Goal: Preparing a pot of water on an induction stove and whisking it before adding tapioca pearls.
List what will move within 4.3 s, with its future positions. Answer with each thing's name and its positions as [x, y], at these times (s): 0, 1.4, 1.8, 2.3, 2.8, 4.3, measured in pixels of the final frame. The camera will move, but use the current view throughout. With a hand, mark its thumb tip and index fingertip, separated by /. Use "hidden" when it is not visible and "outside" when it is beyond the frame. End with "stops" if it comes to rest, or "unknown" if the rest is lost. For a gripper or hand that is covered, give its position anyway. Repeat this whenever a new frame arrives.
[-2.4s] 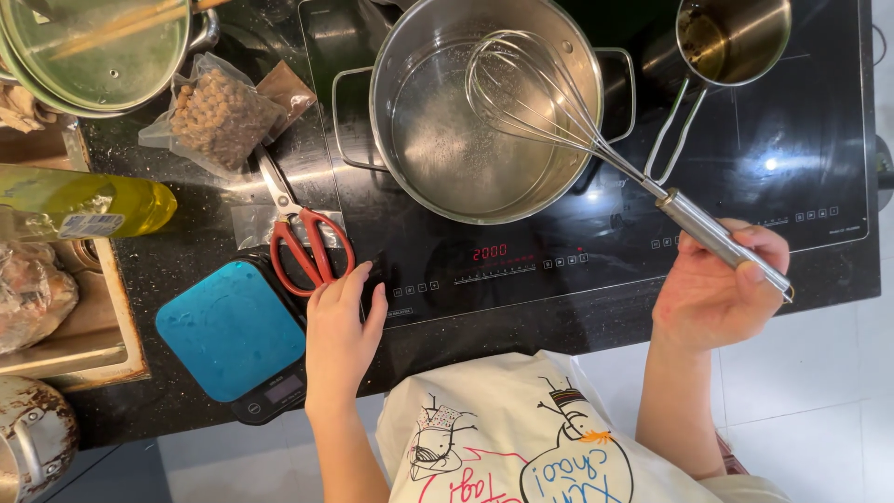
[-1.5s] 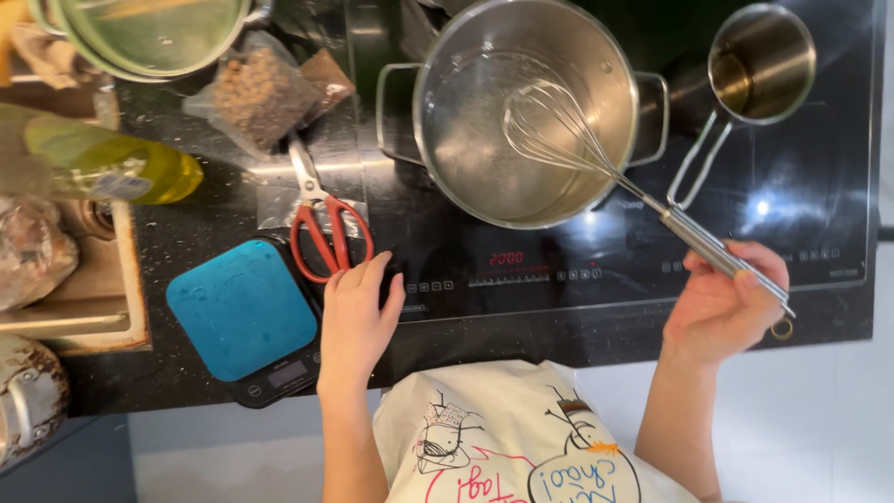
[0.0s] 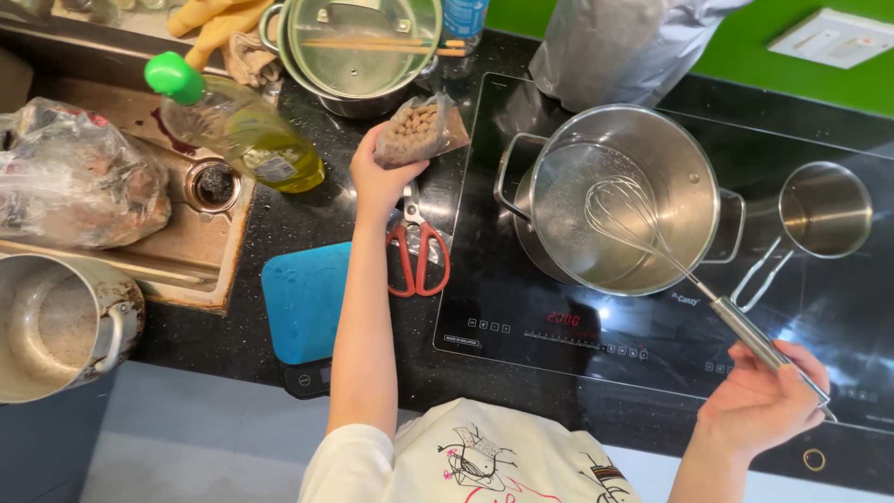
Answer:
clear plastic bag of tapioca pearls: [415, 133] [474, 323] stops
left hand: [426, 164]/[400, 125] [483, 353]/[461, 300] [482, 352]/[466, 296] [483, 349]/[473, 288] stops
right hand: [790, 375]/[781, 362] [776, 390]/[778, 377] [762, 379]/[763, 366] [761, 375]/[763, 364] [763, 379]/[769, 367] [745, 376]/[758, 363]

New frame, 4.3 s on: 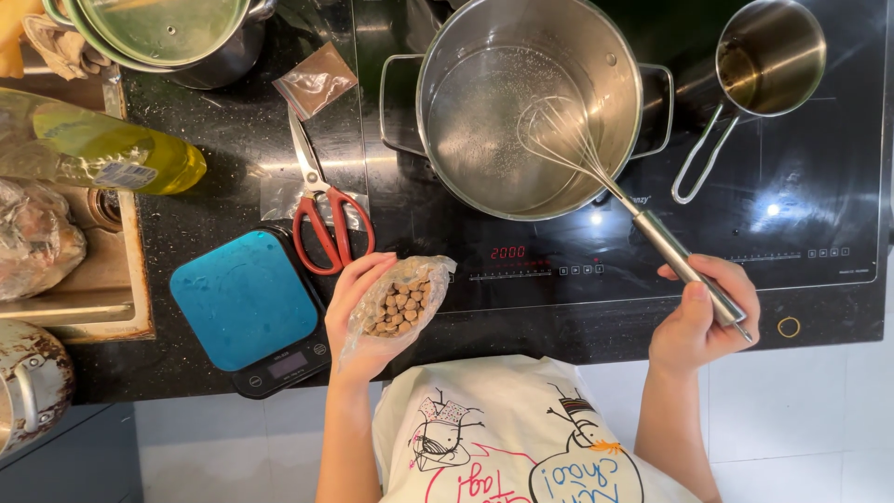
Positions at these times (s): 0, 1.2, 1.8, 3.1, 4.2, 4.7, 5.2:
right hand: [700, 282]/[712, 264] [691, 282]/[694, 268] stops

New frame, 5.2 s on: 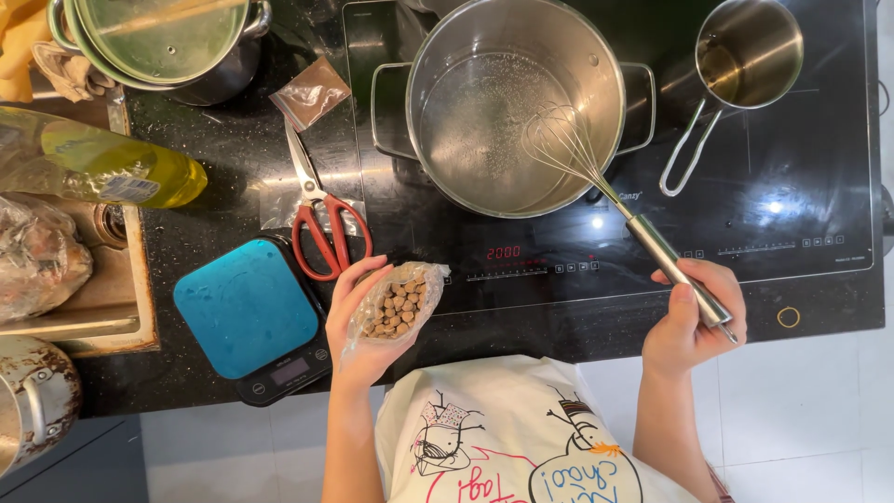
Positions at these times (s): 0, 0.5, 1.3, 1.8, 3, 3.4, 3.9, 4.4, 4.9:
metal balloon whisk: [619, 205] [620, 207] [629, 219] [623, 231] [610, 224] [611, 218] [605, 215] [630, 207] [629, 195]
clear plastic bag of tapioca pearls: [397, 305] [398, 305] [398, 312] [388, 312] [359, 324] [364, 329] [377, 325] [388, 318] [395, 314]
left hand: [421, 323]/[392, 267] [420, 325]/[392, 270] [426, 330]/[396, 277] [418, 330]/[383, 284] [392, 337]/[357, 297] [397, 337]/[360, 299] [413, 333]/[371, 296] [424, 327]/[382, 287] [431, 322]/[389, 286]
right hand: [686, 282]/[689, 268] [687, 282]/[691, 266] [693, 298]/[696, 283] [684, 306]/[687, 289] [666, 302]/[671, 286] [673, 294]/[676, 278] [668, 283]/[669, 264] [695, 279]/[696, 262] [697, 268]/[698, 250]

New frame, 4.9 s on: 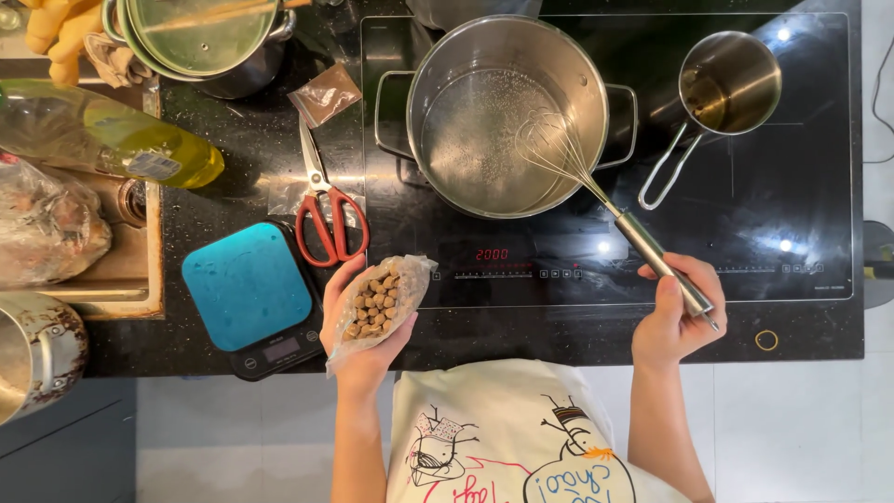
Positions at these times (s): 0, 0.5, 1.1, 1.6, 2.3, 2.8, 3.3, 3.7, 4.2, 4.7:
metal balloon whisk: [610, 205] [612, 202] [621, 203] [622, 195] [622, 197] [615, 186] [595, 194] stops
clear plastic bag of tapioca pearls: [380, 302] [393, 299] [422, 290] [415, 294] stops
left hand: [414, 313]/[377, 274] [427, 311]/[393, 271] [448, 308]/[414, 258] [445, 307]/[409, 266] stops
right hand: [671, 277]/[673, 260] [672, 271]/[671, 258] [690, 272]/[693, 257] [694, 273]/[702, 256] [691, 274]/[693, 257] [670, 260]/[671, 248] [663, 261]/[668, 245] [650, 258]/[661, 244] stops

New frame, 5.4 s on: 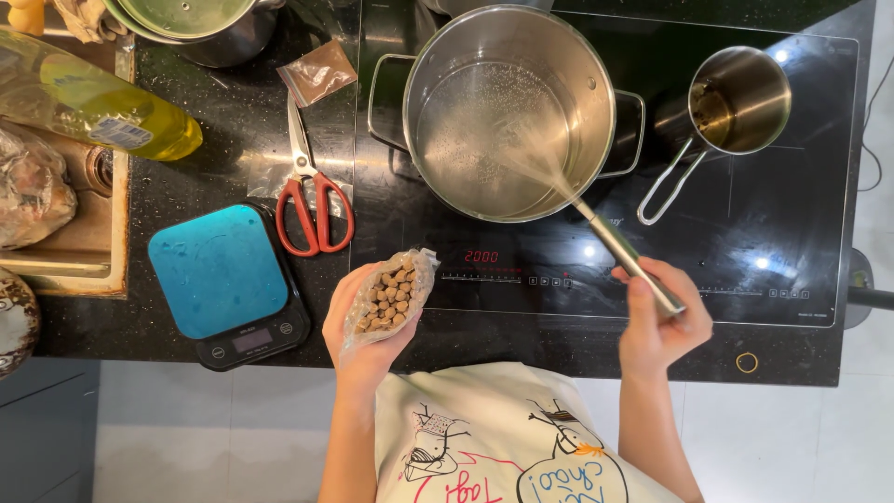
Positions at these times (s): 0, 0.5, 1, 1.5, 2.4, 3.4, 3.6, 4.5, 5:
metal balloon whisk: [583, 208] [562, 216] [580, 204] [608, 195] [605, 210] [575, 216] [565, 218] [576, 211] [601, 191]
right hand: [635, 273]/[645, 260] [623, 278]/[630, 265] [638, 273]/[642, 259] [682, 266]/[677, 251] [698, 263]/[691, 247] [633, 281]/[643, 268] [624, 283]/[636, 268] [654, 275]/[660, 258] [646, 270]/[658, 254]

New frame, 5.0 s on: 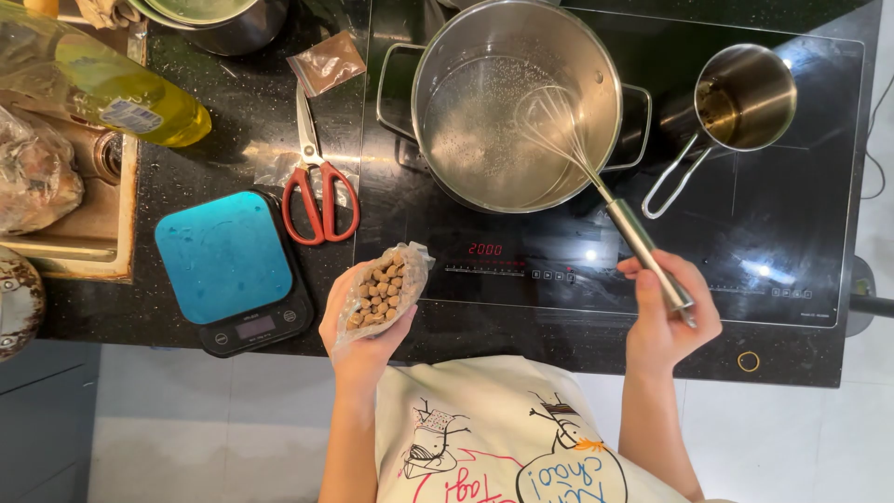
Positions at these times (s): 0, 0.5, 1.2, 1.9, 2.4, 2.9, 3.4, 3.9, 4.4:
metal balloon whisk: [605, 193] [584, 208] [591, 197] [603, 184] [584, 200] [605, 182] [575, 203] [606, 180] [580, 201]
right hand: [649, 272]/[661, 256] [651, 267]/[661, 255] [651, 255]/[661, 246] [651, 253]/[658, 243] [658, 263]/[664, 253] [642, 259]/[650, 254] [646, 258]/[649, 254] stops

